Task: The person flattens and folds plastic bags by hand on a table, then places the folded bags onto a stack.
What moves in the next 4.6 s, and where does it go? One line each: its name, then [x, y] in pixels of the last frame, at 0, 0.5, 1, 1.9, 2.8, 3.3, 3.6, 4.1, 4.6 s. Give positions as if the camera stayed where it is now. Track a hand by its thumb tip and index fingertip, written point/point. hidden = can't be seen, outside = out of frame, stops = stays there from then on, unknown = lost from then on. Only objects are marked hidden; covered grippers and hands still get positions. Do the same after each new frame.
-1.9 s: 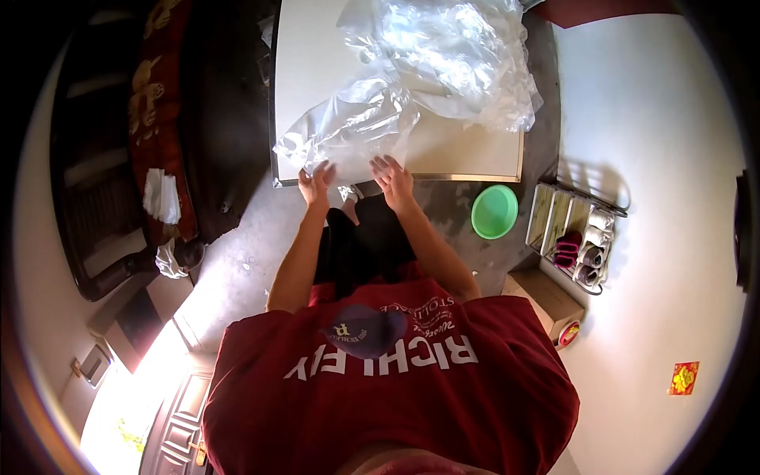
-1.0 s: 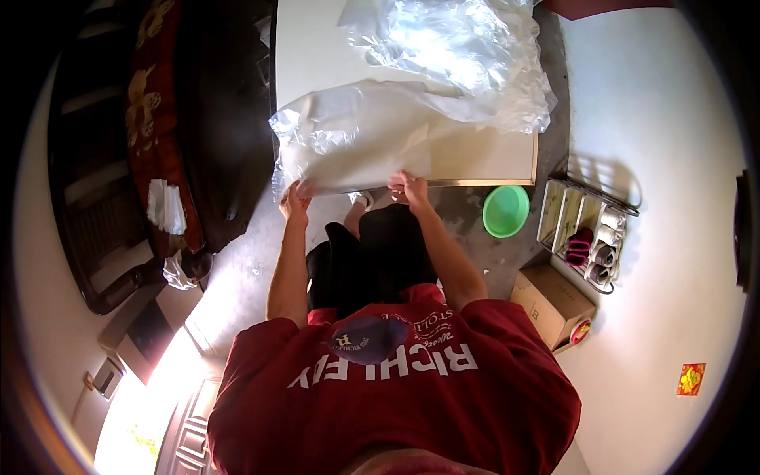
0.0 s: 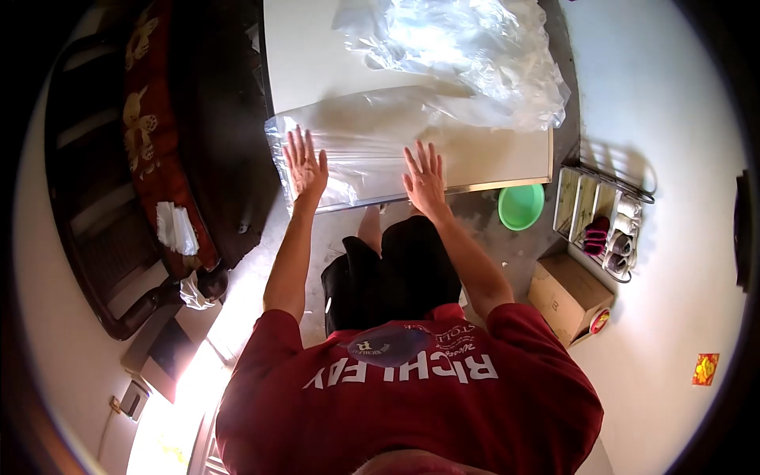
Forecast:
clear plastic bag: [354, 148] [351, 148] [317, 149] [317, 149] [317, 149] [317, 149] hidden hidden hidden
clear plastic bag: hidden hidden hidden [514, 110] [423, 135] [406, 145] [373, 157] [328, 164] [358, 168]
left hand: [322, 151]/[307, 130] [364, 169]/[356, 144] [456, 153]/[452, 143] [508, 106]/[509, 108] [379, 157]/[354, 150] [373, 169]/[383, 154] [325, 184]/[331, 161] [309, 208]/[308, 188] [315, 210]/[321, 205]
right hand: [407, 174]/[407, 149] [417, 172]/[426, 152] [470, 157]/[477, 147] [524, 143]/[504, 146] [462, 135]/[466, 125] [405, 209]/[397, 199] [396, 215]/[407, 213] [376, 169]/[374, 173] [425, 168]/[419, 170]

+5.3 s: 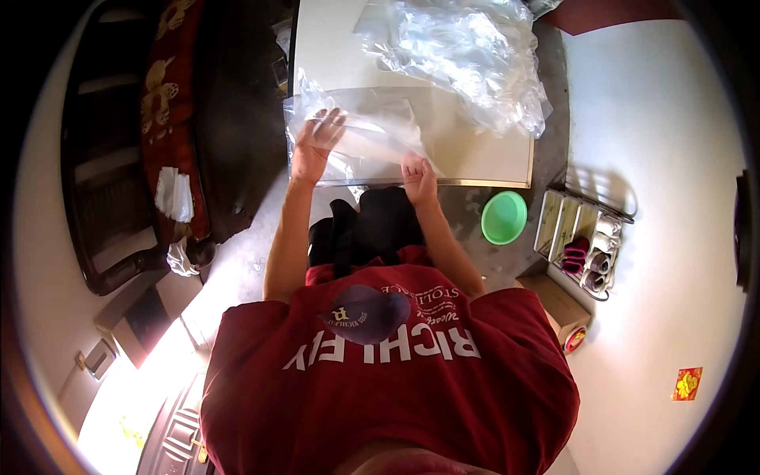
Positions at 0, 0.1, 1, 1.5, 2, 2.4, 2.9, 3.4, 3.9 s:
clear plastic bag: [360, 133] [351, 130] [356, 141] [355, 143] stops
left hand: [310, 121]/[327, 111] [293, 127]/[308, 116] [296, 174]/[299, 175] [292, 175]/[290, 178] [355, 151]/[353, 130] [337, 143]/[328, 122] [321, 128]/[305, 111] [312, 142]/[297, 126] [351, 149]/[343, 126]
right hand: [426, 161]/[421, 159] [424, 153]/[418, 148] [408, 172]/[404, 176] [411, 178]/[409, 189] [376, 155]/[378, 136] [386, 147]/[391, 125] [401, 119]/[408, 100] [400, 145]/[407, 127] [418, 150]/[429, 131]

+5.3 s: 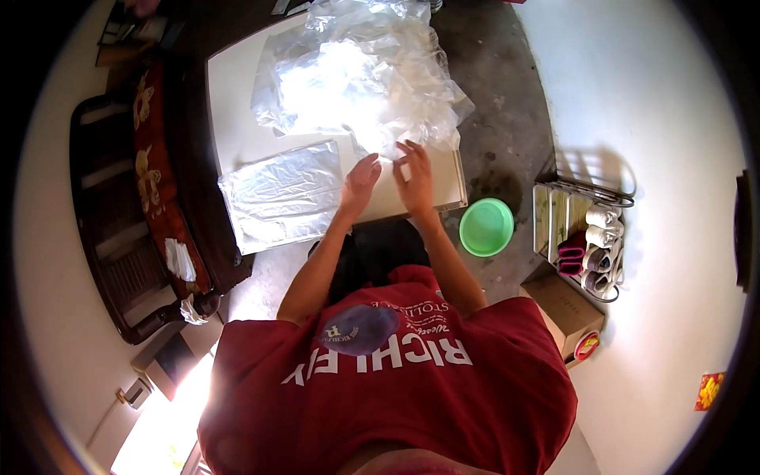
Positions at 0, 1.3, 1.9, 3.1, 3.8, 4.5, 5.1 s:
clear plastic bag: [386, 128] [275, 191] [257, 197] [280, 205] [288, 203] [291, 197] [295, 196]
left hand: [378, 170]/[373, 160] [248, 210]/[253, 200] [213, 215]/[219, 210] [231, 233]/[238, 226] [238, 228]/[244, 222] [244, 231]/[245, 229] [245, 233]/[247, 234]
right hand: [398, 163]/[402, 158] [295, 206]/[297, 209] [303, 212]/[296, 214] [322, 206]/[318, 205] [337, 201]/[334, 193] [343, 219]/[345, 221] [356, 218]/[363, 225]

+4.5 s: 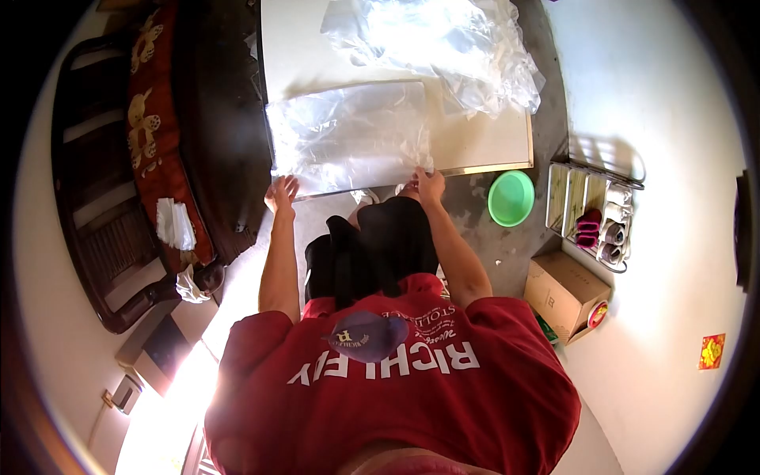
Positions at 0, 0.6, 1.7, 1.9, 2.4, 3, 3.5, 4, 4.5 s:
clear plastic bag: [351, 139] [350, 143] [352, 149] [354, 151] [350, 150] [351, 142] [319, 145] stops
left hand: [282, 177]/[282, 176] [280, 181]/[280, 184] [325, 128]/[316, 107] [312, 117]/[296, 99] [320, 145]/[309, 125] [336, 159]/[324, 137] [427, 152]/[422, 128] [487, 138]/[483, 121] [505, 118]/[501, 118]
right hand: [418, 167]/[417, 170] [421, 170]/[427, 178] [356, 131]/[354, 111] [374, 116]/[376, 97] [370, 151]/[374, 130] [401, 164]/[413, 141] [475, 145]/[488, 131] [516, 115]/[519, 104] [518, 126]/[522, 121]

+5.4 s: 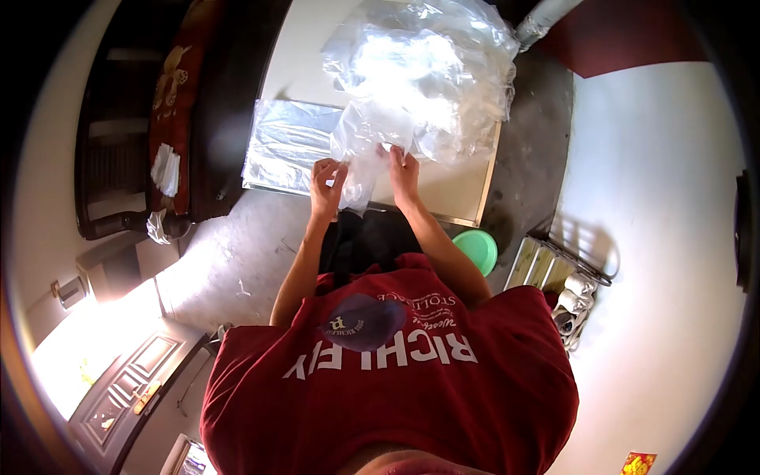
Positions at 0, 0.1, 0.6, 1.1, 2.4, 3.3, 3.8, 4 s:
clear plastic bag: [370, 145] [359, 149] [327, 149] [295, 152] [308, 162] [313, 153] stops
left hand: [345, 168]/[341, 162] [337, 170]/[328, 159] [287, 154]/[298, 146] [268, 154]/[282, 151] [276, 176]/[284, 183] [271, 175]/[276, 174] [262, 168]/[268, 168] [258, 167]/[262, 167]
right hand: [389, 147]/[385, 150] [381, 146]/[380, 143] [287, 178]/[291, 154] [294, 191]/[289, 194] [334, 198]/[330, 197] [355, 183]/[355, 184] [359, 192]/[355, 195] [361, 190]/[357, 192]

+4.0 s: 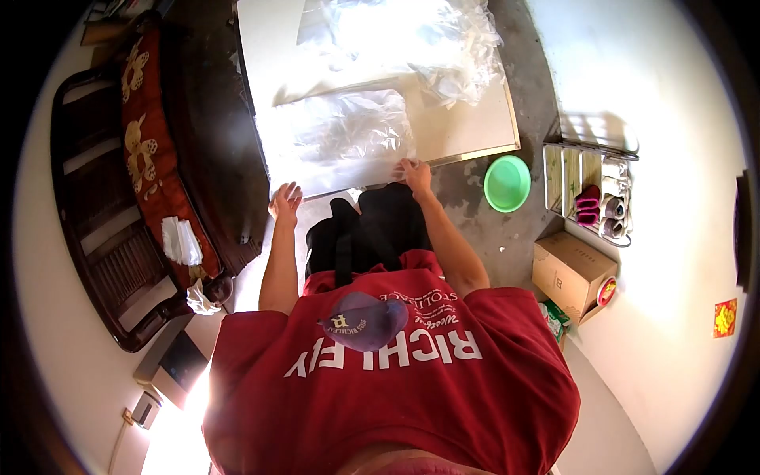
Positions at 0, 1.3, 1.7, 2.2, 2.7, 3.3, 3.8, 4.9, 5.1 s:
left hand: [284, 185]/[286, 184] [280, 191]/[277, 194] [315, 156]/[298, 136] [299, 136]/[280, 122] [330, 152]/[320, 131] [304, 145]/[289, 128] [294, 131]/[271, 119] [399, 165]/[393, 143] [409, 153]/[403, 135]
right hand: [402, 158]/[398, 162] [408, 157]/[412, 161] [378, 138]/[385, 118] [385, 118]/[391, 97] [347, 153]/[347, 128] [358, 144]/[360, 120] [380, 123]/[388, 101] [438, 140]/[442, 136] [448, 118]/[444, 121]

